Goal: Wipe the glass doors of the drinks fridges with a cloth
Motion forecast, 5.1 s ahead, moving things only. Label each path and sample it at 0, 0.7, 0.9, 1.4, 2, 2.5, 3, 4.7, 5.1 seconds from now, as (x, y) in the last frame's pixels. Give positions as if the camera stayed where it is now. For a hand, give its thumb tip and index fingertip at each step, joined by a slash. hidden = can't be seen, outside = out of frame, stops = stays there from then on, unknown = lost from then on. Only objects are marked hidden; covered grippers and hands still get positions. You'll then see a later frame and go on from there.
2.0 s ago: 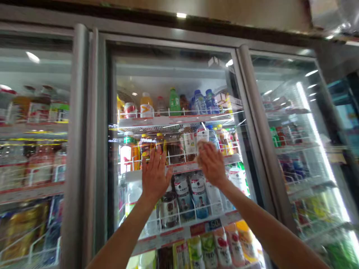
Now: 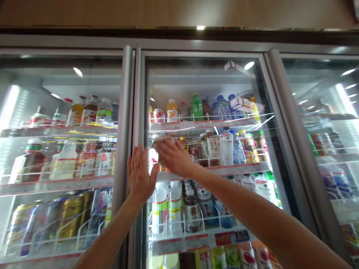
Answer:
crumpled pale cloth: (163, 146) (207, 180) (235, 154) (237, 182) (255, 181) (248, 161) (251, 130) (213, 142) (222, 171)
left hand: (155, 164)/(147, 148) (186, 193)/(187, 177) (194, 191)/(194, 175) (209, 188)/(210, 172) (217, 199)/(218, 182) (199, 182)/(198, 166) (186, 153)/(182, 139) unknown
right hand: (165, 160)/(158, 150) (211, 186)/(202, 176) (228, 173)/(224, 159) (241, 185)/(232, 174) (255, 191)/(255, 178) (243, 169)/(240, 156) (246, 136)/(246, 124) (205, 157)/(206, 143) (223, 180)/(221, 164)

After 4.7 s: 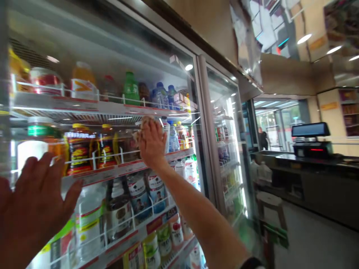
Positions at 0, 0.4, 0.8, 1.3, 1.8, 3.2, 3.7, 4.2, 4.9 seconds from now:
crumpled pale cloth: (146, 132) (156, 163) (144, 193) (176, 183) outside hidden hidden hidden hidden
right hand: (135, 151)/(136, 134) (156, 171)/(154, 157) (155, 191)/(147, 180) (167, 201)/(171, 187) outside unknown

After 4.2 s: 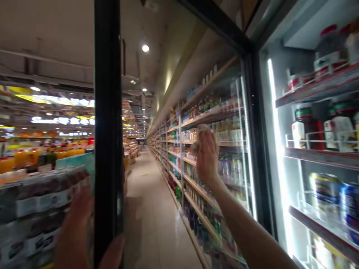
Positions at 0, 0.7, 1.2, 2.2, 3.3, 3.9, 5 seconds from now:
crumpled pale cloth: (201, 140) (233, 116) (231, 101) (247, 145) (220, 152) (168, 153) (191, 229)
glass fridge door with silver frame: (186, 175) (191, 156) (196, 161) (199, 169) (210, 167) (208, 162) (204, 165)
right hand: (189, 159)/(190, 140) (228, 119)/(227, 108) (213, 110)/(213, 97) (231, 151)/(233, 139) (213, 166)/(218, 150) (216, 175)/(217, 161) (215, 179)/(217, 166)

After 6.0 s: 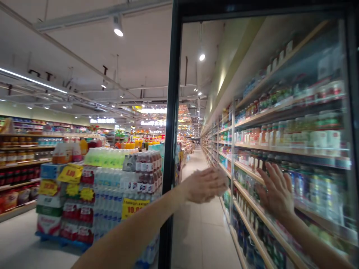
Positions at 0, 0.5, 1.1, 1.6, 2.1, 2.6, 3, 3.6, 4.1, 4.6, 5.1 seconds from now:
crumpled pale cloth: (219, 182) (220, 153) (214, 127) (246, 172) (218, 130) (244, 165) (211, 145) (221, 164) (226, 138) (233, 174) (236, 159)
glass fridge door with silver frame: (261, 161) (246, 164) (242, 162) (244, 163) (241, 160) stops
left hand: (212, 183)/(223, 174) (226, 176)/(232, 163) (227, 153)/(233, 139) (241, 173)/(252, 164) (232, 152)/(237, 138) (240, 171)/(251, 162) (217, 167)/(224, 155) (216, 170)/(227, 161) (232, 160)/(242, 148) (226, 178)/(239, 172) (236, 172)/(245, 160)
right hand: (257, 182)/(259, 168) (258, 181)/(260, 167) (259, 181)/(259, 167) (262, 182)/(267, 168) (263, 182)/(265, 168) (263, 182)/(265, 168) (263, 182)/(263, 168) stops

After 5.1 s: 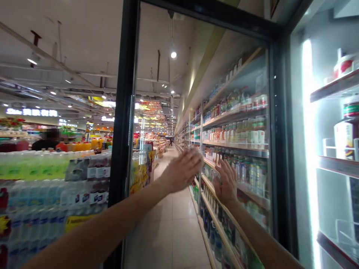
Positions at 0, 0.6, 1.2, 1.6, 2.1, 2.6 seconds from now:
crumpled pale cloth: (195, 159) (174, 163) (189, 158) (190, 147) (260, 153) (237, 180)
left hand: (194, 172)/(201, 159) (177, 182)/(185, 167) (178, 183)/(171, 157) (179, 181)/(173, 156) (179, 179)/(175, 158) (170, 219)/(175, 203)
right hand: (217, 178)/(216, 167) (217, 178)/(216, 167) (198, 166)/(193, 155) (206, 147)/(201, 137) (233, 161)/(234, 148) (218, 200)/(211, 185)

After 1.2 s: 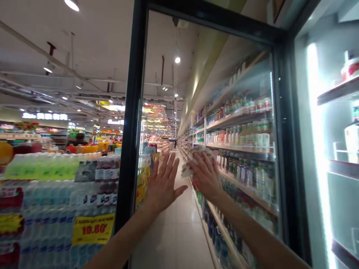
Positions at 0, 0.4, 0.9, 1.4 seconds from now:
crumpled pale cloth: (195, 159) (195, 149) (266, 154) (243, 181)
glass fridge door with silver frame: (206, 163) (201, 159) (202, 158) (203, 156)
left hand: (184, 183)/(178, 158) (185, 181)/(179, 157) (185, 180)/(181, 159) (176, 219)/(181, 203)
right hand: (203, 167)/(198, 156) (211, 148)/(207, 139) (239, 162)/(239, 150) (224, 202)/(217, 186)

